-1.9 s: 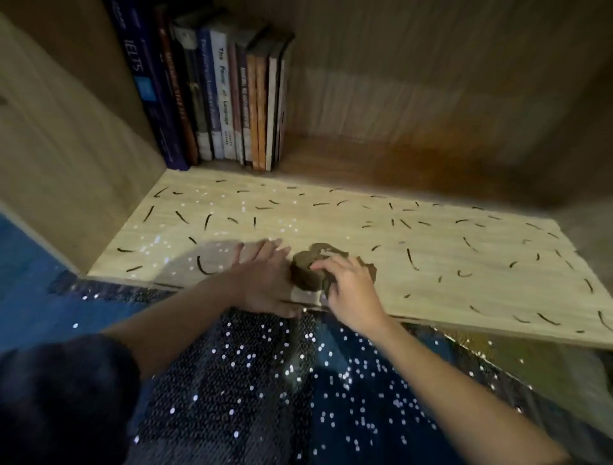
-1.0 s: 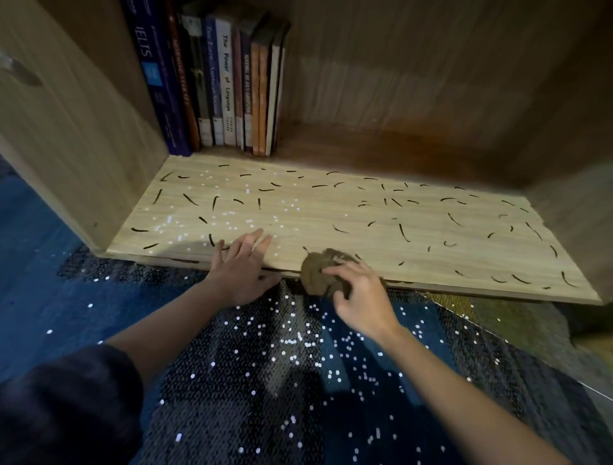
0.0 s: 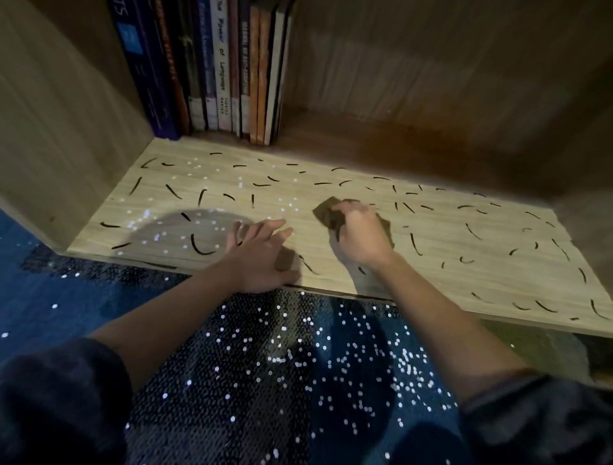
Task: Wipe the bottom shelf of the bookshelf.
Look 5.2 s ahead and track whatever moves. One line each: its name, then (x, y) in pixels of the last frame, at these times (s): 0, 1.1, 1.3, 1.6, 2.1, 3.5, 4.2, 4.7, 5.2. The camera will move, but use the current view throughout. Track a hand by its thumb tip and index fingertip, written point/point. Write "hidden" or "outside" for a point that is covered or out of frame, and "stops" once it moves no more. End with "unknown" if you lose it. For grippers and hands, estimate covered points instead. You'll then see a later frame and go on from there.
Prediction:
brown cleaning cloth: (334, 215) (259, 309) (264, 309) (261, 264) (296, 185) (234, 273) (241, 270) (240, 259) (267, 171)
left hand: (305, 273)/(294, 221) (227, 289)/(216, 244) (218, 297)/(210, 251) (212, 291)/(210, 247) (246, 260)/(224, 207) (193, 289)/(196, 262) (183, 296)/(199, 262) (178, 273)/(192, 248) (185, 262)/(159, 195)
right hand: (338, 228)/(335, 208) (292, 323)/(262, 295) (284, 323)/(261, 292) (282, 303)/(265, 266) (314, 195)/(309, 168) (265, 296)/(239, 263) (270, 298)/(247, 262) (263, 282)/(236, 256) (276, 169)/(278, 151)

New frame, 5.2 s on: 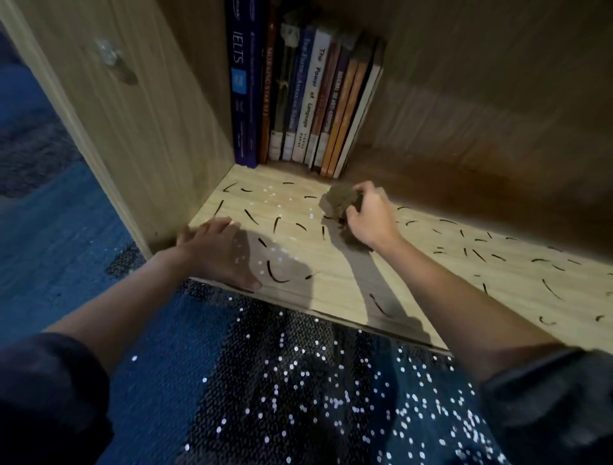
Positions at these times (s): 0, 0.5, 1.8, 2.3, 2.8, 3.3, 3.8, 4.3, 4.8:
brown cleaning cloth: (342, 205) (275, 260) (312, 303) (270, 245) (253, 251) (227, 240) (237, 279) (252, 323) (233, 324)
left hand: (260, 287)/(239, 218) (259, 286)/(242, 216) (237, 314)/(243, 276) (219, 248)/(228, 239) (283, 276)/(263, 232) (216, 247)/(240, 228) (221, 290)/(250, 267) (228, 329)/(259, 303) (212, 320)/(242, 297)
right hand: (352, 205)/(354, 187) (300, 270)/(272, 257) (328, 326)/(298, 296) (302, 269)/(289, 232) (308, 271)/(296, 242) (301, 270)/(292, 246) (301, 274)/(292, 248) (311, 330)/(310, 283) (313, 333)/(311, 287)

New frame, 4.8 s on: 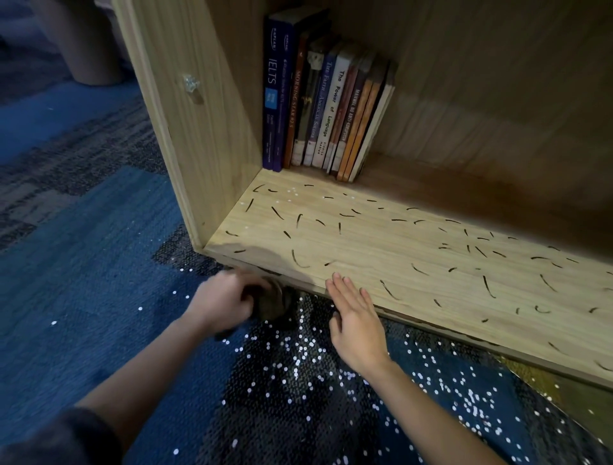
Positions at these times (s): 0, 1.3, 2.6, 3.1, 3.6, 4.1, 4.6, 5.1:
brown cleaning cloth: (264, 298) (286, 243) (261, 240) (268, 278) (345, 254) (322, 245) (272, 187) (288, 239)
left hand: (247, 294)/(271, 277) (277, 229)/(306, 229) (244, 254)/(251, 225) (246, 286)/(266, 264) (326, 266)/(336, 219) (265, 258)/(281, 240) (274, 269)/(260, 226) (272, 262)/(256, 219)
right hand: (331, 309)/(329, 270) (339, 212)/(329, 208) (329, 304)/(328, 276) (335, 317)/(331, 285) (394, 267)/(382, 249) (324, 254)/(320, 225) (290, 187)/(274, 165) (295, 238)/(274, 240)

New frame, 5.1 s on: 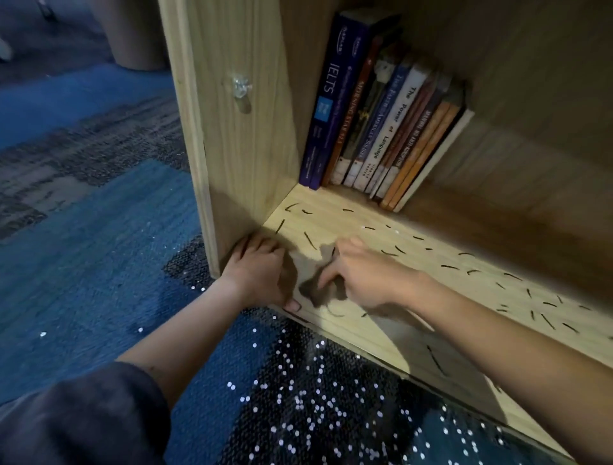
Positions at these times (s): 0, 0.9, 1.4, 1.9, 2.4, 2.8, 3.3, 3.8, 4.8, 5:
brown cleaning cloth: (324, 284) (365, 364) (383, 340) (417, 230) (364, 242) (404, 345) (395, 382) (398, 371) (433, 422) (409, 429)
left hand: (300, 305)/(286, 247) (296, 336)/(310, 286) (339, 313)/(338, 286) (365, 285)/(340, 225) (372, 285)/(345, 230) (333, 330)/(340, 296) (316, 358)/(329, 315) stops
right hand: (333, 284)/(307, 282) (387, 375)/(360, 331) (389, 372)/(377, 329) (432, 233)/(423, 213) (382, 248)/(359, 230) (422, 353)/(391, 330) (412, 416)/(397, 363) (409, 399)/(414, 375) (469, 406)/(454, 394) (421, 443)/(415, 413)

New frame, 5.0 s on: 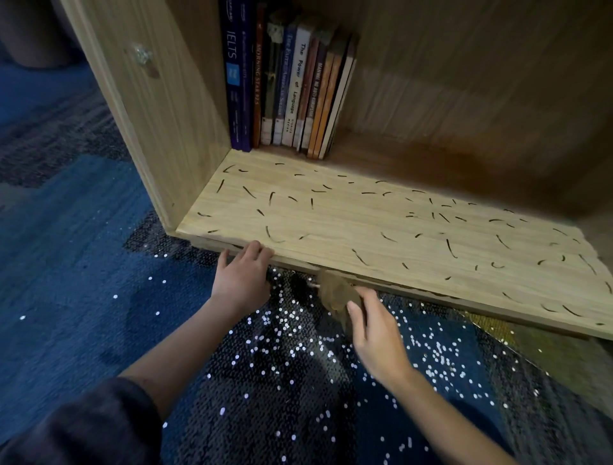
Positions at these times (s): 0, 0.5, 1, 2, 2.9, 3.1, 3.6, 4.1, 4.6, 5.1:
brown cleaning cloth: (338, 296) (318, 260) (353, 247) (373, 262) (387, 271) (407, 264) (412, 286) (440, 284) (448, 275) (423, 279)
left hand: (266, 274)/(274, 240) (266, 275)/(271, 239) (310, 276)/(322, 238) (318, 288)/(330, 246) (342, 286)/(364, 250) (353, 275)/(356, 256) (363, 264)/(359, 253) (408, 280)/(388, 239) (406, 280)/(388, 240) (398, 278)/(389, 238)
right hand: (345, 300)/(342, 287) (319, 286)/(306, 256) (365, 261)/(360, 231) (392, 283)/(373, 251) (393, 290)/(389, 268) (406, 283)/(402, 268) (422, 308)/(412, 274) (449, 306)/(442, 270) (452, 288)/(450, 267) (416, 280)/(415, 260)

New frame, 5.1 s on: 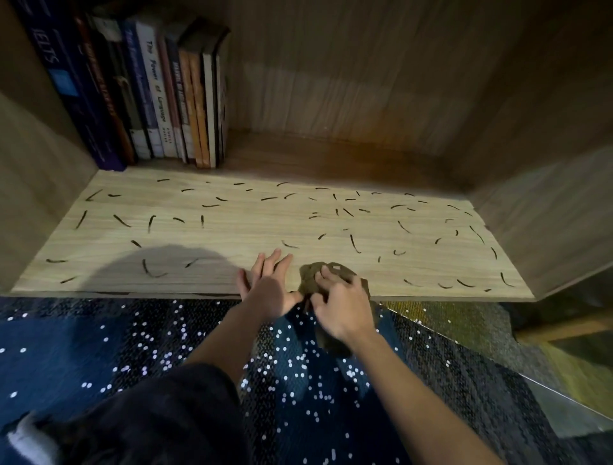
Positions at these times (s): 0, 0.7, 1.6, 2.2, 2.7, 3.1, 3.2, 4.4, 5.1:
brown cleaning cloth: (326, 288) (294, 256) (329, 266) (325, 255) (329, 249) (352, 266) (352, 255) (347, 243) (344, 240)
left hand: (303, 290)/(291, 249) (285, 290)/(263, 239) (289, 288)/(266, 238) (320, 296)/(293, 235) (323, 296)/(295, 235) (325, 280)/(298, 231) (330, 283)/(302, 233) stops
right hand: (317, 291)/(318, 269) (285, 266)/(274, 239) (333, 276)/(323, 245) (322, 262)/(317, 236) (326, 251)/(323, 229) (344, 269)/(353, 249) (346, 257)/(351, 239) (344, 246)/(345, 241) (341, 244)/(341, 245)

